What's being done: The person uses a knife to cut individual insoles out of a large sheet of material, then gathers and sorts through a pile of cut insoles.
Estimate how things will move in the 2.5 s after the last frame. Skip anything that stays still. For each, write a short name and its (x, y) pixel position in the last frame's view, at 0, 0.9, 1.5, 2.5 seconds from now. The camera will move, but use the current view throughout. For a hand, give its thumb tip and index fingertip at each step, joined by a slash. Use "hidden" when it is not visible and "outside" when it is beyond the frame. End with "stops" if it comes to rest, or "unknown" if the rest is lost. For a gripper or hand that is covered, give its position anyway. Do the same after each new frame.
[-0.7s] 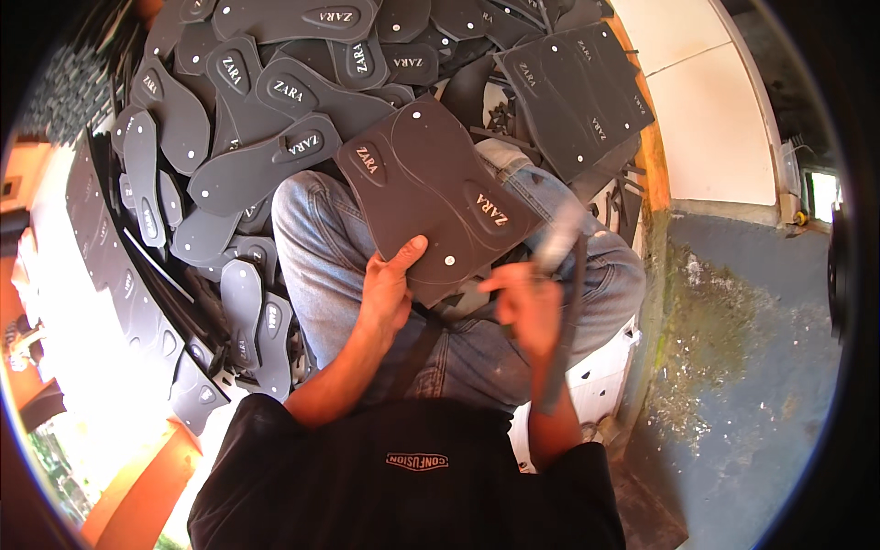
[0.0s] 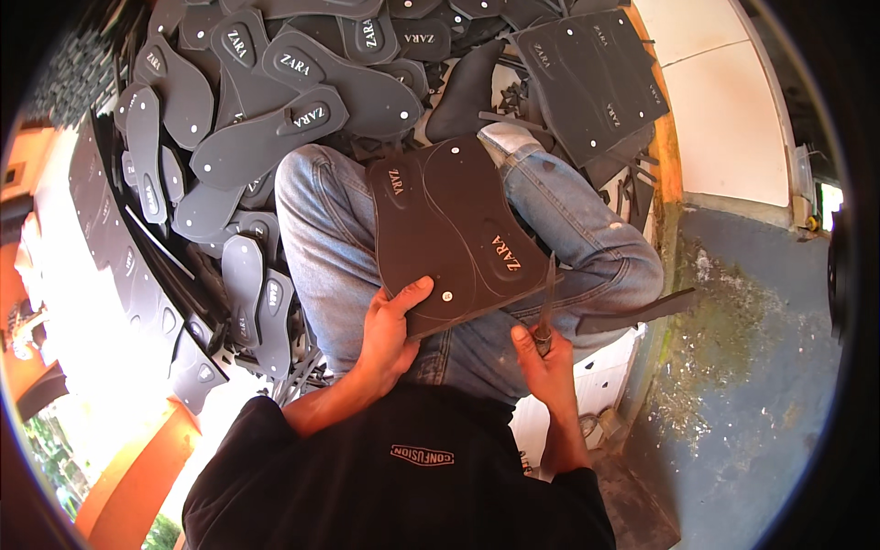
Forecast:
dark insole sheet: (455, 234) (507, 219) (522, 131) (536, 169)
knife: (547, 308) (591, 295) (617, 229) (609, 244)
dark ZARA insole: (341, 85) (335, 78) (215, 55) (248, 3)
left hand: (426, 278)/(429, 265) (347, 133)/(369, 90) outside outside
right hand: (519, 331)/(525, 347) (558, 284)/(560, 278) (584, 210)/(579, 214) (580, 236)/(576, 235)

